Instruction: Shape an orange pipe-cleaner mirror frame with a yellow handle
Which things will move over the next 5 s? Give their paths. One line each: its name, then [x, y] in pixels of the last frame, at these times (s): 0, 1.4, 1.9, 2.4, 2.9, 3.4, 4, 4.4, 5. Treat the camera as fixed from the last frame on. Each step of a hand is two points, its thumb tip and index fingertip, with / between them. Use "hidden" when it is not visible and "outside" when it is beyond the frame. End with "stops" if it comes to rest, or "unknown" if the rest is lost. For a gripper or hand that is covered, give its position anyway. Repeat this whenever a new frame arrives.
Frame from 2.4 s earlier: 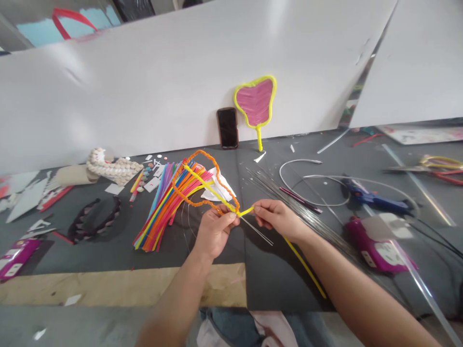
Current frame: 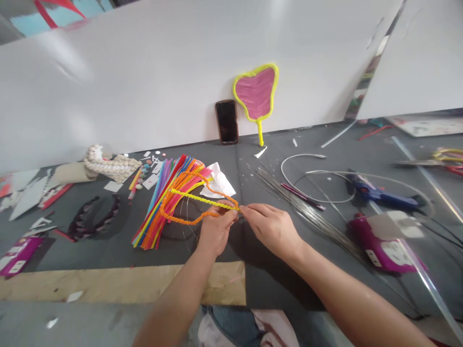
orange pipe-cleaner frame with yellow handle: [205, 200] [204, 198] [202, 198] [193, 199] [188, 197] [200, 195] [185, 196] [189, 194] [189, 194]
left hand: [240, 211]/[234, 207] [239, 210]/[229, 204] [237, 209]/[232, 203] [223, 203]/[219, 201] [225, 203]/[220, 200] [235, 210]/[230, 205] [223, 201]/[218, 199] [228, 206]/[224, 202] [221, 201]/[215, 200]
right hand: [251, 214]/[239, 210] [248, 213]/[240, 211] [247, 214]/[238, 210] [243, 218]/[235, 208] [241, 232]/[233, 234] [261, 204]/[257, 208] [241, 231]/[235, 236] [256, 209]/[250, 212] [242, 227]/[236, 231]

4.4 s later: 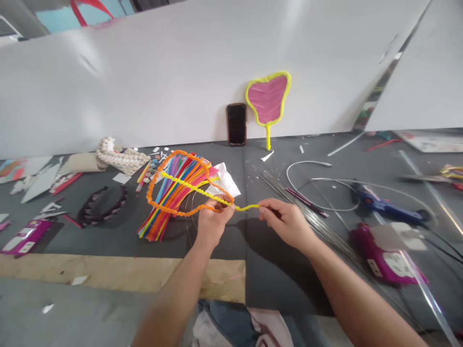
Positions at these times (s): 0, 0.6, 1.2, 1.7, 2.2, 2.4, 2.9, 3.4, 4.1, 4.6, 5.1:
orange pipe-cleaner frame with yellow handle: [198, 190] [197, 190] [197, 187] [199, 192] [195, 186] [203, 189] [207, 185] [211, 178] [212, 177] [210, 179] [200, 180]
left hand: [234, 205]/[230, 201] [228, 199]/[221, 197] [235, 204]/[230, 201] [226, 198]/[221, 196] [231, 202]/[227, 199] [234, 205]/[230, 200] [239, 207]/[235, 203] [240, 209]/[238, 200] [245, 208]/[244, 212] [241, 207]/[239, 212] [235, 201]/[235, 206]
right hand: [261, 209]/[255, 212] [246, 226]/[240, 230] [259, 212]/[253, 215] [246, 223]/[242, 230] [259, 212]/[253, 216] [259, 208]/[254, 210] [255, 218]/[248, 213] [251, 218]/[251, 226] [251, 213]/[246, 216] [253, 212]/[249, 215] [236, 236]/[240, 243]

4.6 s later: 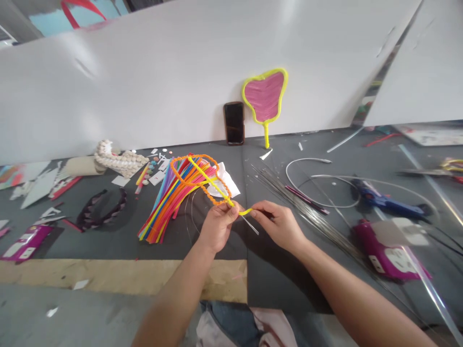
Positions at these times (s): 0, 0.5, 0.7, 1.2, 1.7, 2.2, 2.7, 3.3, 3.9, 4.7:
orange pipe-cleaner frame with yellow handle: [208, 179] [199, 181] [197, 180] [207, 180] [201, 181] [209, 180] [213, 171] [215, 171] [216, 169] [210, 171]
left hand: [240, 207]/[239, 211] [234, 200]/[235, 206] [234, 201]/[236, 206] [238, 204]/[238, 211] [234, 201]/[232, 206] [245, 211]/[244, 218] [247, 212]/[245, 219] [244, 209]/[243, 213] [243, 207]/[245, 214] [240, 206]/[238, 212]
right hand: [253, 211]/[249, 214] [237, 236]/[241, 243] [241, 235]/[242, 242] [255, 210]/[251, 216] [243, 222]/[246, 234] [250, 220]/[246, 228] [246, 221]/[246, 231] [247, 217]/[242, 222] [246, 215]/[246, 223] [250, 215]/[248, 214]

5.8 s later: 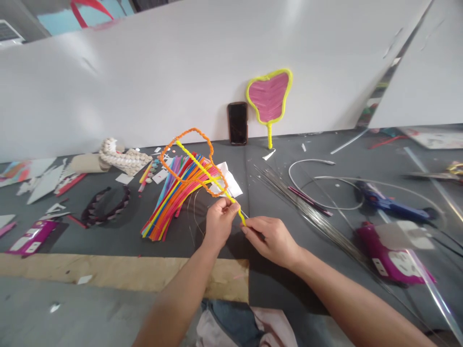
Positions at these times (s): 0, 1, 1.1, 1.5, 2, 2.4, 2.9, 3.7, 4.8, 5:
orange pipe-cleaner frame with yellow handle: [205, 172] [213, 171] [213, 170] [213, 173] [201, 180] [197, 173] [199, 172] [213, 169] [215, 164] [220, 164]
left hand: [238, 203]/[237, 209] [243, 208]/[242, 212] [244, 208]/[242, 212] [244, 207]/[241, 212] [236, 201]/[234, 204] [237, 202]/[235, 206] [237, 204]/[235, 206] [243, 207]/[241, 210] [244, 208]/[243, 216] [244, 208]/[241, 219]
right hand: [246, 228]/[244, 235] [249, 218]/[246, 212] [249, 217]/[246, 217] [250, 216]/[245, 221] [245, 225]/[246, 230] [243, 230]/[248, 241] [255, 215]/[250, 218] [252, 219]/[247, 211] [252, 217]/[247, 220] [253, 216]/[249, 220]

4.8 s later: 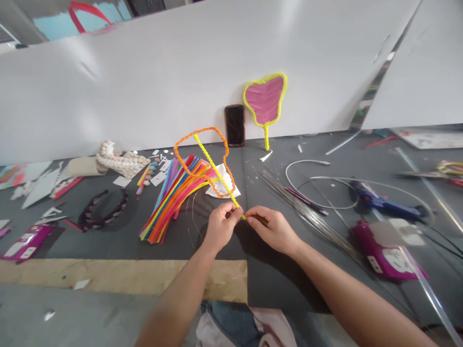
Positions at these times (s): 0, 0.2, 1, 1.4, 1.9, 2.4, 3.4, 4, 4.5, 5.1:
orange pipe-cleaner frame with yellow handle: [213, 166] [218, 166] [201, 177] [195, 168] [202, 174] [191, 172] [187, 168] [204, 171] [208, 177] [195, 168]
left hand: [242, 208]/[241, 217] [242, 208]/[239, 220] [232, 199]/[231, 206] [232, 202]/[234, 208] [237, 203]/[236, 208] [232, 199]/[232, 205] [232, 201]/[233, 206] [236, 202]/[234, 209] stops
right hand: [250, 218]/[245, 220] [251, 217]/[247, 221] [244, 223]/[247, 229] [242, 231]/[243, 237] [251, 215]/[252, 222] [247, 227]/[248, 235] [247, 224]/[248, 233] [250, 223]/[244, 206] [251, 216]/[247, 220] [245, 226]/[249, 236]

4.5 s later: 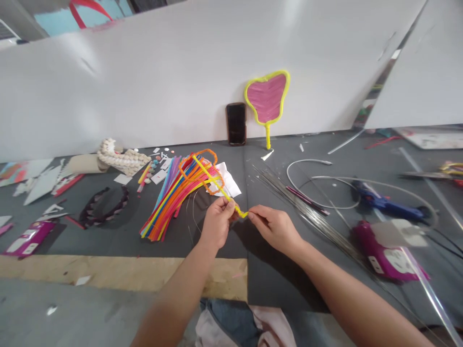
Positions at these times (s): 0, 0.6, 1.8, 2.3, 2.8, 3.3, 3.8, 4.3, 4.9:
orange pipe-cleaner frame with yellow handle: [208, 175] [196, 166] [231, 171] [262, 182] [268, 179] [283, 175] [257, 184] [248, 190] [245, 189]
left hand: [239, 201]/[234, 208] [237, 203]/[237, 209] [245, 208]/[243, 213] [261, 230]/[256, 234] [255, 217]/[256, 219] [260, 224]/[260, 226] [259, 222]/[257, 222] [245, 208]/[246, 204] [245, 206]/[241, 207]
right hand: [251, 215]/[247, 219] [245, 225]/[249, 235] [249, 224]/[245, 214] [259, 202]/[257, 204] [263, 199]/[263, 202] [276, 188]/[276, 192] [256, 205]/[257, 208] [247, 216]/[249, 218] [253, 210]/[251, 207]

